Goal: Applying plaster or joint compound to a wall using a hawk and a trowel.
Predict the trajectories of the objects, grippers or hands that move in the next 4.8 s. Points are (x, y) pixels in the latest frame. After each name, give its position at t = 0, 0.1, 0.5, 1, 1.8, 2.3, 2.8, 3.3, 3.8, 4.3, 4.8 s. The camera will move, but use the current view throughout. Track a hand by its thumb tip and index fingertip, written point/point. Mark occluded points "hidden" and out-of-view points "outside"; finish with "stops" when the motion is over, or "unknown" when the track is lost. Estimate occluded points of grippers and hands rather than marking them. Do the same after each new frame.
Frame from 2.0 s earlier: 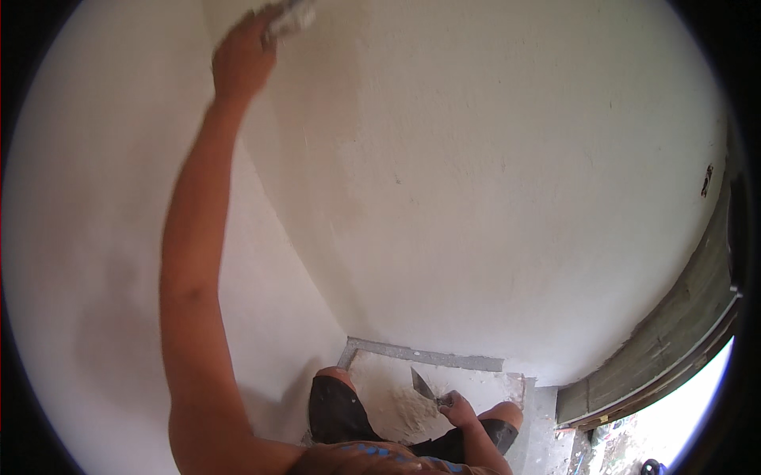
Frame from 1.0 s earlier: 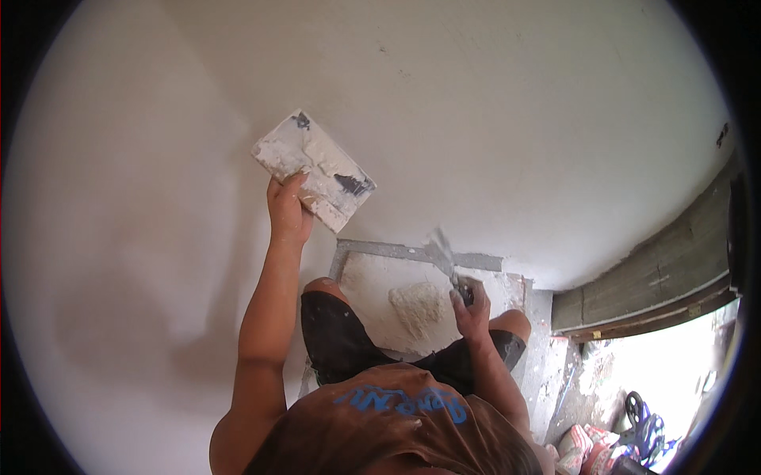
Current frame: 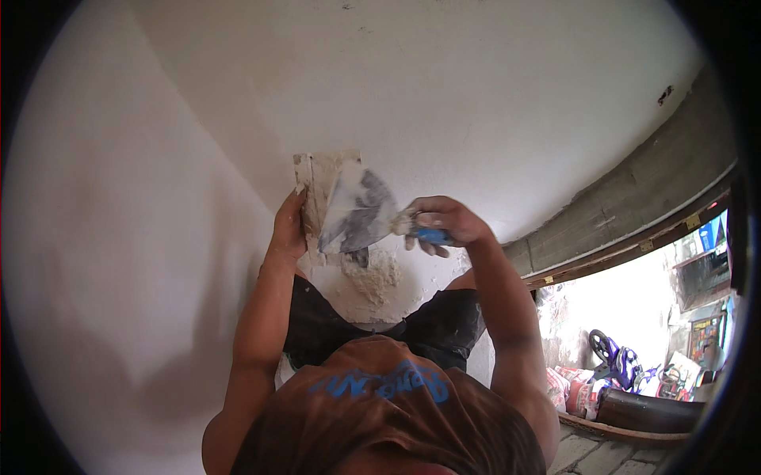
rectangular plastering trowel: (327, 199) (322, 205) (193, 7) (290, 85) (280, 134) (251, 62) (207, 130) (308, 36) (322, 192) (311, 238) (314, 244)
wide putty knife with blue handle: (372, 216) (376, 218) (410, 206) (429, 200) (424, 202) (428, 200) (425, 200) (419, 201) (423, 205) (416, 254) (428, 274)
left hand: (297, 191)/(312, 183) (295, 191)/(316, 182) (211, 39)/(192, 13) (285, 87)/(303, 57) (277, 136)/(290, 108) (251, 76)/(265, 43) (223, 125)/(203, 114) (297, 51)/(303, 13) (321, 200)/(326, 180) (303, 235)/(297, 226) (308, 242)/(306, 235)
right hand: (427, 214)/(412, 222) (422, 210)/(409, 219) (437, 224)/(427, 230) (441, 222)/(438, 226) (436, 226)/(435, 226) (438, 227)/(438, 226) (437, 226)/(438, 224) (434, 228)/(434, 225) (435, 231)/(435, 228) (431, 260)/(431, 265) (440, 278)/(447, 286)

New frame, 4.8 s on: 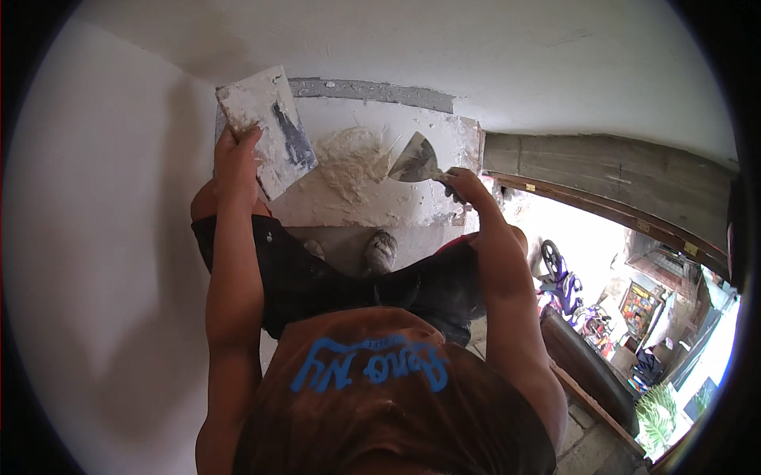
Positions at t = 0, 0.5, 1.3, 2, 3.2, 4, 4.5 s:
rectangular plastering trowel: (268, 131) (260, 130) (324, 172) (287, 175) (274, 89) (216, 90) (295, 62)
wide putty knife with blue handle: (422, 165) (408, 187) (415, 167) (356, 195) (516, 217) (531, 220) (519, 209)
left hand: (257, 129)/(254, 114) (236, 131)/(235, 111) (303, 159)/(314, 154) (270, 189)/(275, 160) (267, 87)/(262, 86) (237, 95)/(215, 86) (314, 84)/(298, 73)
right hand: (438, 176)/(443, 186) (426, 205)/(424, 214) (430, 199)/(424, 193) (390, 206)/(391, 194) (525, 251)/(509, 249) (535, 258)/(522, 250) (529, 252)/(516, 243)

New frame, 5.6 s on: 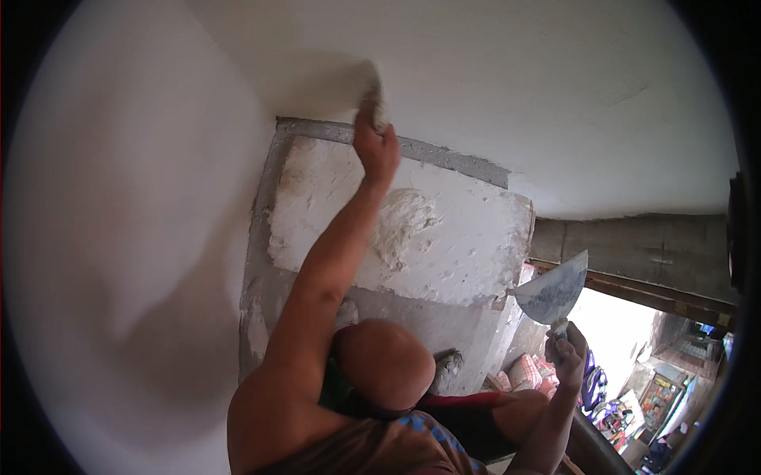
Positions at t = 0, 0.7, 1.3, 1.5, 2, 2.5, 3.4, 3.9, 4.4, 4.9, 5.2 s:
rectangular plastering trowel: (375, 99) (356, 88) (369, 118) (359, 147) (326, 124) (287, 47) (298, 86) (248, 49) outside (328, 159) (337, 135)
wide putty knife with blue handle: (555, 297) (549, 305) (557, 307) (557, 309) (549, 326) (549, 324) (542, 315) (540, 320) (543, 314) (544, 308) (538, 313)
left hand: (372, 124)/(360, 95) (364, 105)/(355, 61) (368, 133)/(366, 104) (365, 155)/(350, 139) (334, 116)/(331, 109) (268, 54)/(263, 42) (306, 72)/(286, 64) (292, 68)/(263, 51) (300, 7)/outside (336, 160)/(324, 143) (329, 129)/(326, 126)
right hand: (561, 344)/(551, 332) (560, 355)/(550, 342) (562, 354)/(556, 341) (562, 357)/(556, 347) (560, 374)/(554, 362) (562, 376)/(555, 359) (556, 368)/(553, 360) (554, 370)/(553, 360) (553, 368)/(552, 357) stops

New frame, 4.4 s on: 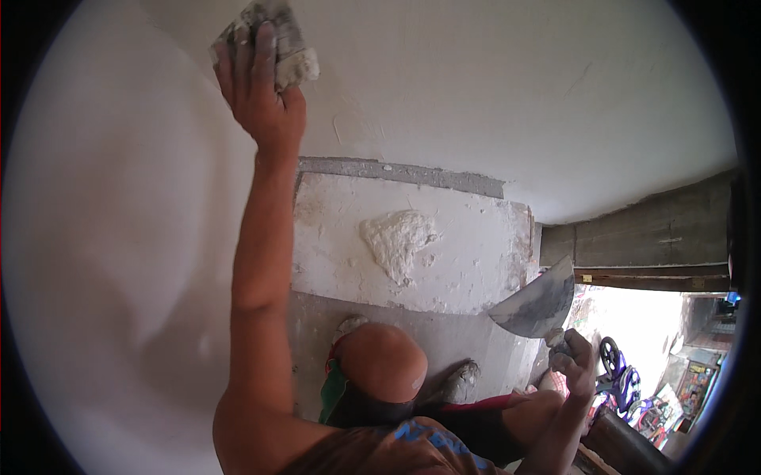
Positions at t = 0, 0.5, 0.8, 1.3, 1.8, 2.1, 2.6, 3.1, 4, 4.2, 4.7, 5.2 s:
rectangular plastering trowel: (268, 50) (334, 190) (341, 169) (342, 168) (352, 149) (326, 143) (348, 140) (275, 130) (389, 97) (406, 155) (395, 167) (449, 241)
wide putty knife with blue handle: (540, 308) (542, 303) (537, 308) (536, 310) (532, 327) (533, 315) (549, 320) (541, 321) (542, 314) (521, 280) (482, 249) (550, 197)
left hand: (289, 67)/(271, 34) (341, 191)/(329, 177) (333, 164)/(331, 161) (335, 164)/(325, 156) (363, 154)/(353, 138) (328, 152)/(314, 139) (370, 153)/(344, 136) (299, 136)/(270, 123) (388, 122)/(366, 94) (392, 155)/(382, 132) (356, 166)/(358, 135) (434, 243)/(442, 208)
right hand: (556, 358)/(556, 349) (560, 353)/(559, 346) (555, 354)/(553, 347) (553, 357)/(557, 349) (554, 377)/(556, 365) (557, 365)/(559, 352) (561, 369)/(565, 360) (557, 368)/(563, 361) (553, 361)/(558, 354) (543, 329)/(534, 331) (518, 302)/(496, 309) (556, 276)/(533, 267)

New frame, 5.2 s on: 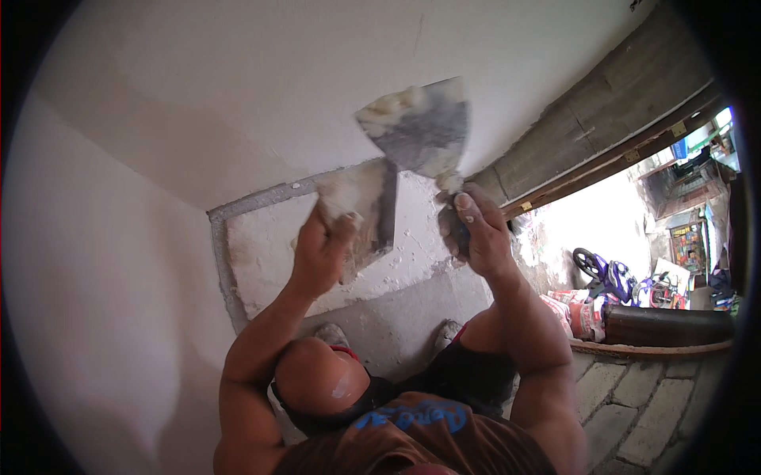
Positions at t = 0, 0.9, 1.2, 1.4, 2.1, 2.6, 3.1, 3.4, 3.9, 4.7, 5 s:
rectangular plastering trowel: (358, 214) (71, 72) (164, 58) (254, 125) (321, 188) (242, 262) (284, 290) (292, 279) (313, 267) (308, 268) (326, 247)
wide putty knife with blue handle: (426, 137) (404, 195) (408, 205) (408, 198) (347, 229) (381, 192) (375, 248) (385, 256) (398, 243) (375, 235) (358, 265)
left hand: (345, 220)/(341, 189) (87, 84)/(69, 90) (175, 76)/(164, 40) (253, 142)/(243, 123) (315, 227)/(308, 203) (219, 272)/(227, 260) (266, 291)/(269, 284) (274, 276)/(276, 270) (291, 262)/(296, 258) (287, 263)/(292, 259) (305, 244)/(318, 240)
right hand: (462, 198)/(442, 202) (451, 212)/(440, 187) (453, 223)/(443, 199) (446, 222)/(441, 202) (348, 234)/(343, 227) (416, 205)/(404, 189) (405, 266)/(395, 259) (425, 253)/(407, 245) (434, 249)/(433, 248) (404, 262)/(400, 259) (400, 275)/(387, 258)

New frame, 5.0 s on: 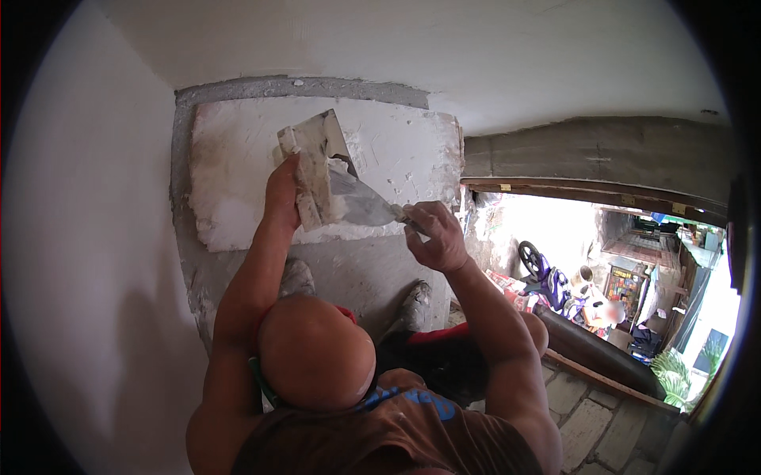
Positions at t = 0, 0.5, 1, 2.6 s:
rectangular plastering trowel: (319, 166) (302, 172) (292, 176) (237, 69)
wide putty knife with blue handle: (366, 203) (347, 205) (400, 141) (465, 197)
left hand: (295, 157)/(310, 155) (285, 165)/(301, 159) (263, 166)/(276, 158) (225, 63)/(223, 64)
right hand: (410, 229)/(410, 207) (394, 229)/(392, 213) (424, 192)/(421, 184) (493, 226)/(494, 211)

